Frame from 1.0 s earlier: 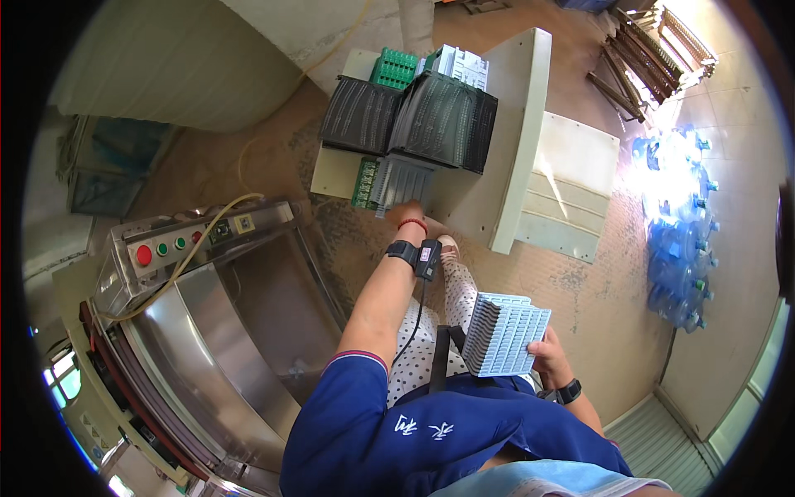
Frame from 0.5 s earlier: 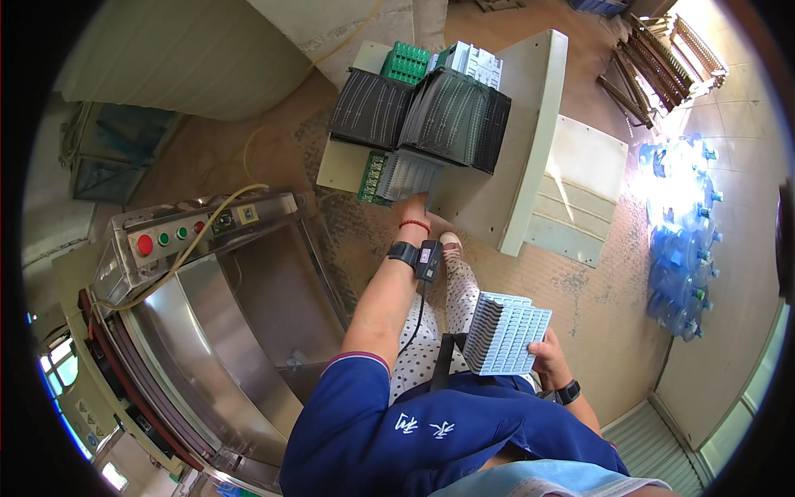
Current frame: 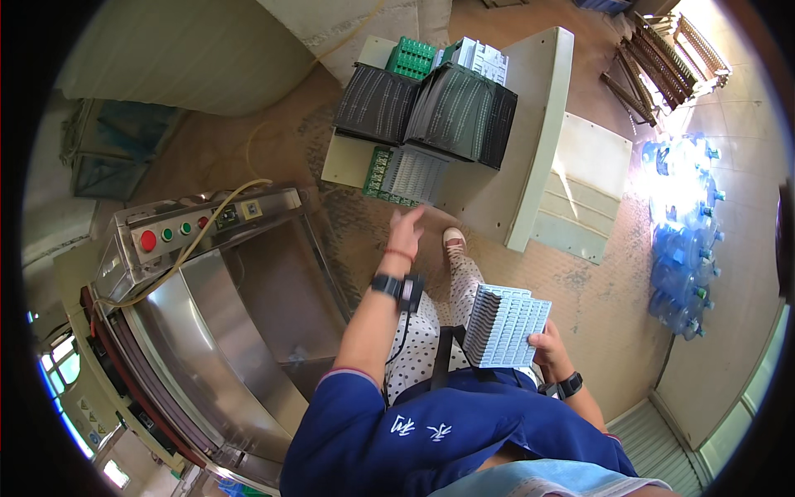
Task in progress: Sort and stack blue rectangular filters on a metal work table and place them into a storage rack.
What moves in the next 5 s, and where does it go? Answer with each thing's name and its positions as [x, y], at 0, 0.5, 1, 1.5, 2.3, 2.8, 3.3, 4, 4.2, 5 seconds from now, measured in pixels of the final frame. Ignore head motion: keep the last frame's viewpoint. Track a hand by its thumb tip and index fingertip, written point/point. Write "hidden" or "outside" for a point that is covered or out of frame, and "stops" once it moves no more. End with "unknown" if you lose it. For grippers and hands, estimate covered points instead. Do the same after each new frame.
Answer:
stack of light blue rectangular filters: [506, 327] [445, 290] [418, 175] [422, 179] [440, 165] hidden hidden hidden hidden hidden
left hand: [423, 211]/[415, 207] [435, 304]/[431, 267] [419, 182]/[412, 165] [422, 176]/[383, 159] [386, 207]/[401, 208] [376, 345]/[375, 340] [421, 396]/[427, 395] [480, 420]/[485, 413] [483, 434]/[490, 430] [411, 475]/[413, 473]
right hand: [532, 336]/[517, 311] [470, 308]/[466, 271] [492, 321]/[491, 306] [498, 313]/[496, 304] [488, 288]/[486, 282] [206, 263]/[208, 227] [177, 229]/[183, 213] [380, 373]/[383, 366] [399, 431]/[400, 422] [294, 467]/[295, 461]

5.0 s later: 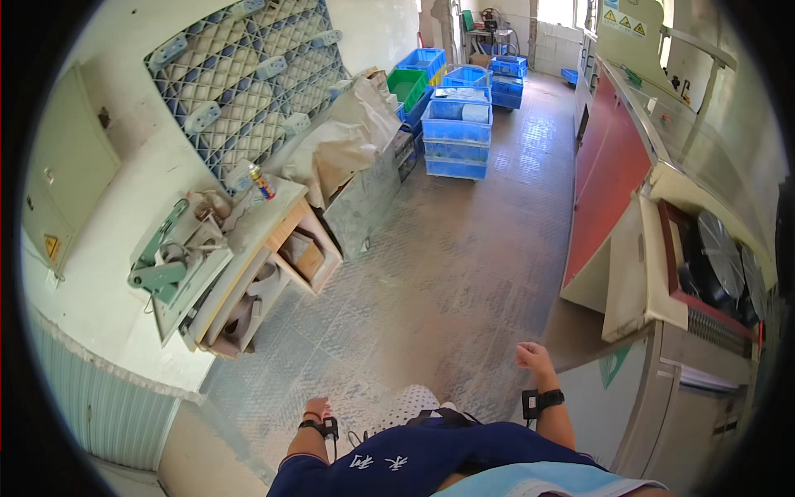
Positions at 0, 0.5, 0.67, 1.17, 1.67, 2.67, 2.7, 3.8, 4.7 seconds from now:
left hand: [327, 397]/[328, 401] [362, 285]/[359, 288] [407, 234]/[405, 235] [441, 191]/[439, 195] [427, 163]/[428, 167] [501, 112]/[499, 116] [501, 111]/[500, 114] [524, 76]/[522, 78] [531, 41]/[532, 42]
right hand: [519, 348]/[517, 348] [527, 249]/[525, 254] [544, 239]/[542, 244] [563, 176]/[561, 181] [536, 133]/[535, 138] [557, 109]/[557, 112] [557, 108]/[557, 112] [571, 92]/[570, 94] [556, 59]/[556, 61]

